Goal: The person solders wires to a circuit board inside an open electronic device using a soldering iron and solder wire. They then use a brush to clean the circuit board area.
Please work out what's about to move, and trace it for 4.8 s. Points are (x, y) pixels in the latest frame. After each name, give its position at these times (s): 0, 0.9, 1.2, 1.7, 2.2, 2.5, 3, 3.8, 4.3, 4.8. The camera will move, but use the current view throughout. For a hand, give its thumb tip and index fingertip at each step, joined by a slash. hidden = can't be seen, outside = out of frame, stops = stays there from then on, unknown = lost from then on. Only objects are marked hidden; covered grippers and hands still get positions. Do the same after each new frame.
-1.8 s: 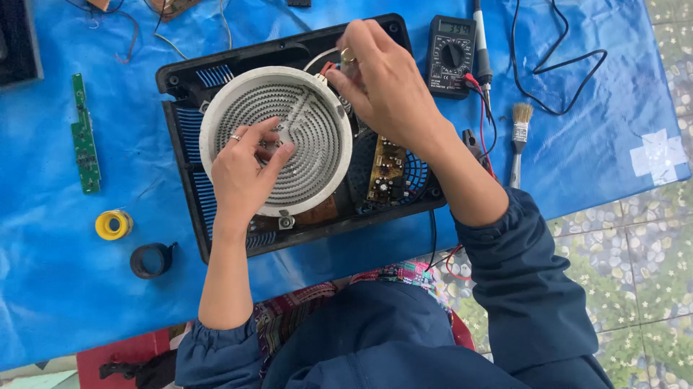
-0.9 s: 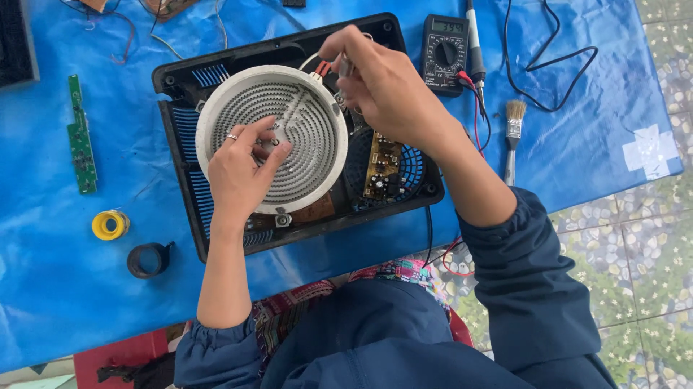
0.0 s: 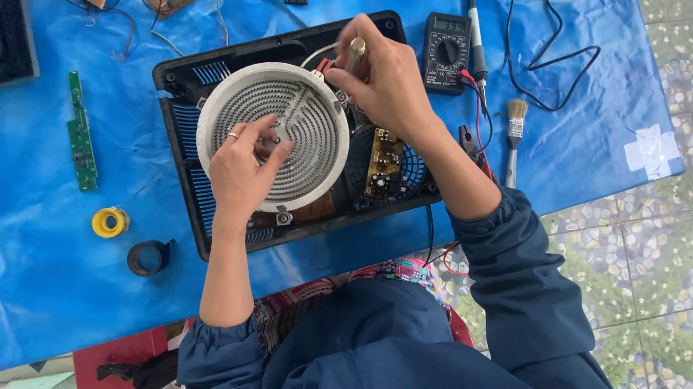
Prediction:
clear-handled tester screwdriver: (353, 61) (345, 54) (344, 53) (349, 58) (540, 100) (526, 116) (540, 92) (489, 49) (307, 64) (215, 69)
left hand: (287, 143)/(276, 120) (288, 142)/(275, 120) (287, 142)/(275, 121) (288, 144)/(274, 123) (293, 145)/(277, 124) (291, 146)/(278, 126) (290, 151)/(275, 129) (213, 137)/(195, 115) (192, 90)/(200, 82) (219, 112)/(214, 97)
right hand: (323, 70)/(342, 54) (337, 73)/(346, 67) (326, 65)/(352, 59) (332, 65)/(353, 61) (511, 119)/(540, 112) (506, 121)/(529, 114) (524, 92)/(533, 87) (465, 71)/(465, 64) (288, 93)/(281, 81) (216, 92)/(215, 86)

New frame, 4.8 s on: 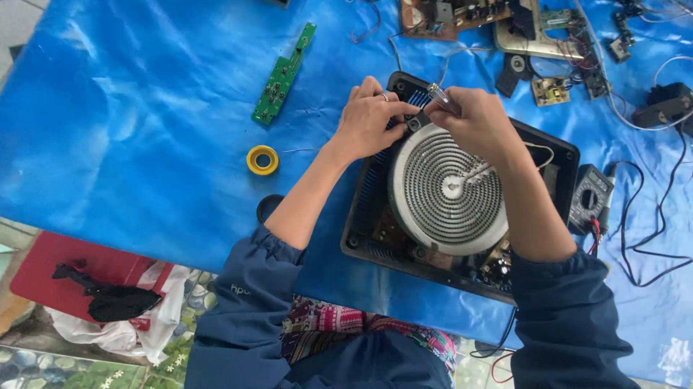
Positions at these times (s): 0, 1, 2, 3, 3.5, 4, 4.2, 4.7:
clear-handled tester screwdriver: (445, 102) (425, 98) (431, 101) (438, 96) (495, 110) (473, 116) (466, 114) (467, 102)
right hand: (430, 118)/(429, 111) (426, 122)/(443, 117) (422, 125)/(430, 120) (428, 114)/(427, 116) (493, 101)/(482, 102) (458, 113)/(462, 109) (454, 112)/(458, 109) (461, 100)/(478, 76)

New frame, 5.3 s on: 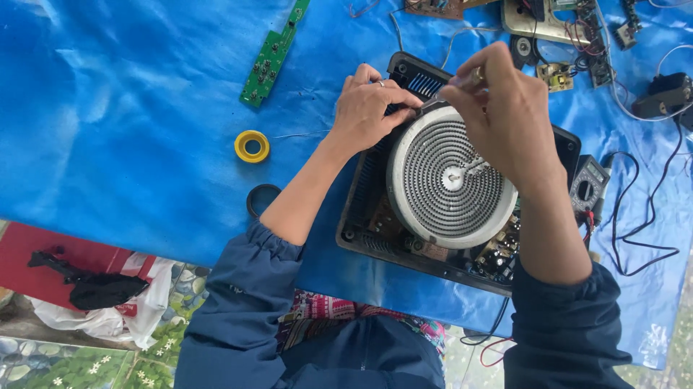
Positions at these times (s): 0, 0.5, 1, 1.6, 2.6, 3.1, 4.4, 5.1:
clear-handled tester screwdriver: (460, 85) (465, 88) (461, 86) (468, 82) (456, 70) (469, 74) (470, 75) (466, 81)
left hand: (411, 111)/(419, 103) (416, 111)/(419, 105) (414, 108)/(425, 98) (454, 100)/(445, 90) (439, 100)/(426, 102) (446, 97)/(439, 95) (447, 101)/(419, 105) (449, 100)/(439, 94)
right hand: (442, 86)/(467, 77) (442, 96)/(467, 50) (440, 74)/(470, 85) (454, 86)/(472, 71) (444, 79)/(462, 57) (448, 83)/(461, 57) (449, 80)/(472, 73) (447, 70)/(477, 76)

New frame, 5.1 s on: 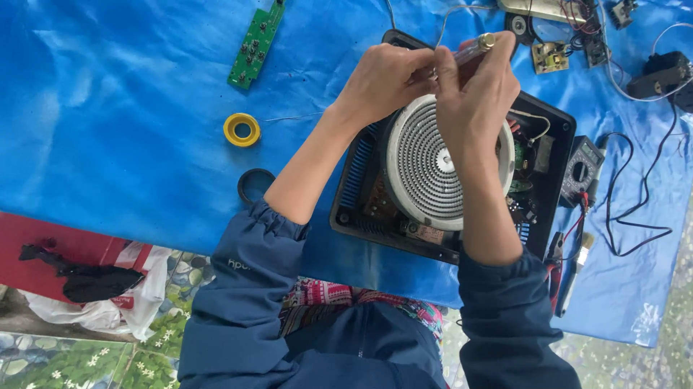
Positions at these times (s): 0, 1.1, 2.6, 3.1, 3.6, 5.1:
clear-handled tester screwdriver: (461, 57) (480, 42) hidden (394, 54) (597, 98) outside
yellow spool of solder wire: (241, 130) (241, 130) (241, 130) (241, 130) (241, 130) (312, 224)
left hand: (444, 79)/(434, 73) (440, 84)/(426, 82) (433, 83)/(440, 79) (432, 78)/(425, 84) (399, 46)/(395, 29) (336, 241)/(326, 212)
right hand: (442, 46)/(472, 51) (444, 59)/(465, 52) (437, 61)/(455, 59) (433, 65)/(441, 53) (463, 65)/(469, 64) (578, 169)/(580, 159)

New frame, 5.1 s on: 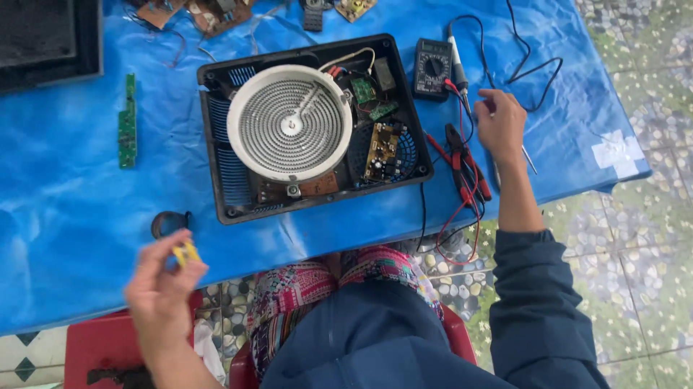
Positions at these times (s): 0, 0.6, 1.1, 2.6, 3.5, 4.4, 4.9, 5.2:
clear-handled tester screwdriver: (523, 151) (531, 194) stops
yellow spool of solder wire: (185, 254) (281, 232) (336, 213) (374, 228) (381, 220) (380, 223) (375, 229) (370, 232)
grey and white soldering iron: (457, 65) (518, 58) (560, 222) (466, 202) (465, 203) (460, 203) (463, 207) (460, 208)
left hand: (198, 263)/(188, 240) (303, 236)/(287, 212) (362, 209)/(337, 192) (392, 218)/(375, 210) (399, 211)/(380, 203) (397, 215)/(379, 205) (393, 222)/(372, 210) (389, 224)/(368, 213)
right hand: (479, 103)/(478, 91) (510, 73)/(510, 70) (519, 195)/(546, 183) (445, 175)/(456, 167) (443, 173)/(454, 165) (441, 172)/(449, 163) (441, 175)/(451, 166) (437, 179)/(444, 173)

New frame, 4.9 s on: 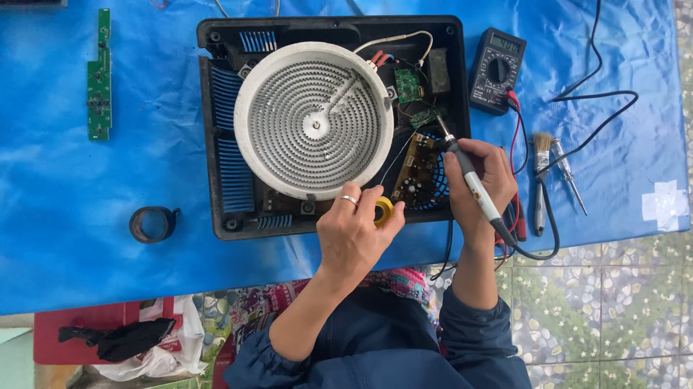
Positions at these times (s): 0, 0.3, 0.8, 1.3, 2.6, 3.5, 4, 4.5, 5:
yellow spool of solder wire: (380, 211) (376, 214) (375, 225) (375, 217) (379, 218) (384, 213) (396, 199) (392, 201) (390, 203)
left hand: (400, 202)/(377, 191) (396, 204)/(372, 194) (398, 213)/(371, 203) (397, 208)/(371, 199) (403, 209)/(376, 199) (407, 206)/(379, 194) (419, 193)/(389, 184) (413, 197)/(387, 187) (411, 197)/(384, 188)
right hand: (450, 150)/(462, 140) (446, 154)/(454, 147) (454, 152)/(463, 145) (449, 153)/(457, 146) (452, 153)/(461, 145) (454, 151)/(463, 145) (466, 150)/(477, 146) (454, 151)/(463, 145) (454, 150)/(463, 143)

